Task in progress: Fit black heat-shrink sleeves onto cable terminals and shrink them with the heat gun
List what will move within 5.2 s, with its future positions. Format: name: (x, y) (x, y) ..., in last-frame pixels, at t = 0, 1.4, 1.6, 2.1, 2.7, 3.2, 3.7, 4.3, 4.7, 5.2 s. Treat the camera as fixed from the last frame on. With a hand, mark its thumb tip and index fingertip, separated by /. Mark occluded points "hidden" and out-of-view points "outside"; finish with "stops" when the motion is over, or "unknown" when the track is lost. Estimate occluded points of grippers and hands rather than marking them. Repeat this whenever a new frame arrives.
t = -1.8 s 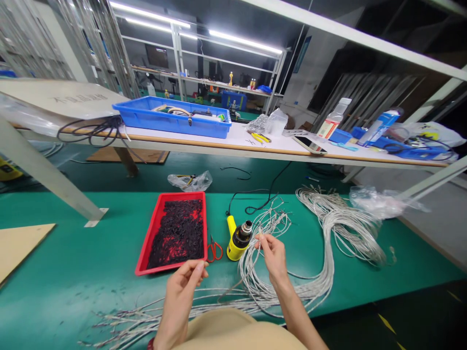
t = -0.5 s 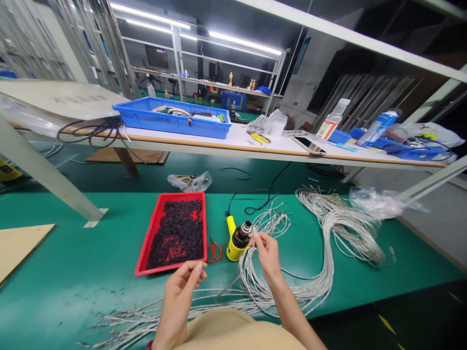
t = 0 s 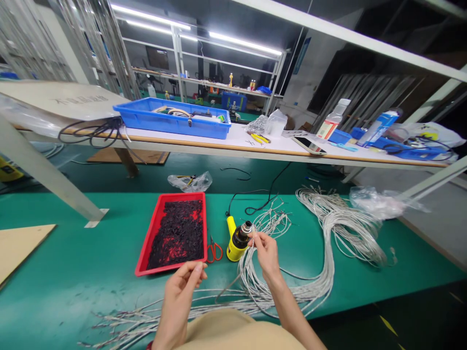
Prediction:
white cable with terminal: (250, 248) (251, 249) (252, 249) (255, 250) (257, 250) (253, 250) (253, 251) (254, 255) stops
right hand: (254, 232)/(248, 235) (255, 233)/(249, 237) (256, 234)/(250, 237) (259, 235)/(252, 239) (259, 234)/(255, 236) (252, 233)/(251, 234) (252, 235)/(250, 236) (250, 242)/(248, 243) (249, 247)/(247, 248) (249, 248)/(247, 249)

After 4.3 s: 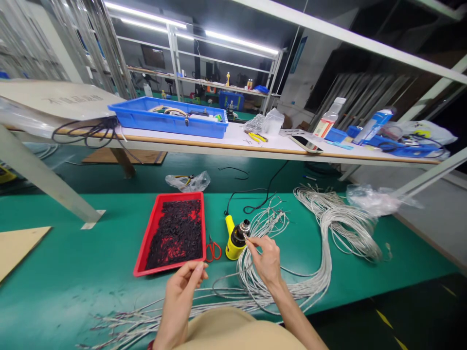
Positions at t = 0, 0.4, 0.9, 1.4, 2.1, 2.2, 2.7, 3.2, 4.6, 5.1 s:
right hand: (248, 240)/(246, 242) (247, 245)/(245, 246) (247, 246)/(245, 247) (249, 236)/(246, 238) (253, 232)/(246, 235) (252, 232)/(245, 235) (251, 232)/(245, 235) (256, 233)/(249, 236) (250, 236)/(248, 236) (255, 245)/(251, 247)

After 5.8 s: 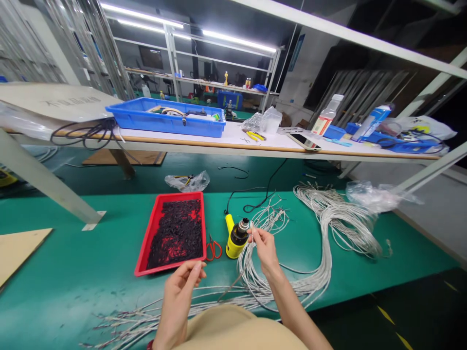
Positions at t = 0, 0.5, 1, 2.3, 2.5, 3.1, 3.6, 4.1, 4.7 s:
white cable with terminal: (250, 243) (270, 250) (266, 262) hidden hidden hidden hidden hidden hidden
white cable with terminal: hidden hidden (143, 317) (202, 256) (197, 261) (197, 266) (199, 267) (196, 271) (191, 274)
left hand: (203, 264)/(205, 266) (171, 260)/(175, 261) (145, 305)/(141, 304) (174, 261)/(168, 239) (198, 264)/(201, 260) (199, 266)/(203, 270) (198, 269)/(201, 266) (195, 271)/(196, 270) (190, 270)/(195, 272)
right hand: (253, 227)/(247, 232) (271, 235)/(268, 237) unknown

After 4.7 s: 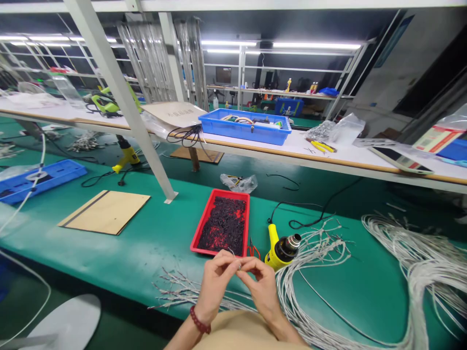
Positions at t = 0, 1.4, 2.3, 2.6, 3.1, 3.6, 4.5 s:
white cable with terminal: (239, 266) (245, 274) (255, 271) (257, 267) (251, 280) stops
left hand: (240, 262)/(243, 266) (203, 229)/(206, 230) (229, 228)/(225, 228) unknown
right hand: (237, 271)/(241, 275) (243, 276)/(243, 276) (254, 274)/(253, 274) (256, 269)/(255, 269) (252, 283)/(250, 282) (253, 287)/(249, 286) (252, 287)/(248, 286)

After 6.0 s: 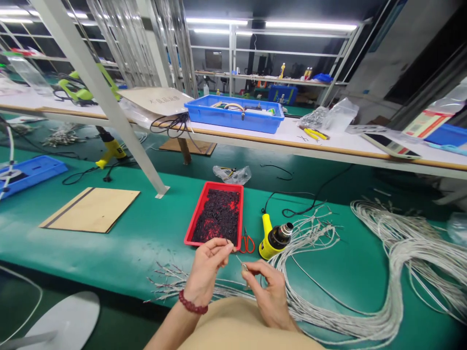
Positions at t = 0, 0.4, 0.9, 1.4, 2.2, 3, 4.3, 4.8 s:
white cable with terminal: (245, 267) (248, 265) (248, 266) (271, 268) (298, 249) (291, 245) (294, 249) (296, 251)
black heat-shrink sleeve: (233, 248) (241, 255) (244, 258) (276, 258) (307, 235) (295, 231) (302, 237) (303, 238)
left hand: (235, 246)/(231, 245) (243, 251)/(236, 251) (245, 252)/(239, 252) (239, 248)/(237, 249) (250, 255)/(247, 257) stops
right hand: (245, 272)/(241, 271) (247, 270)/(244, 269) (247, 270)/(245, 269) (271, 264)/(267, 262) (304, 239)/(304, 239) (295, 233)/(294, 235) (300, 239)/(298, 240) (301, 241)/(300, 242)

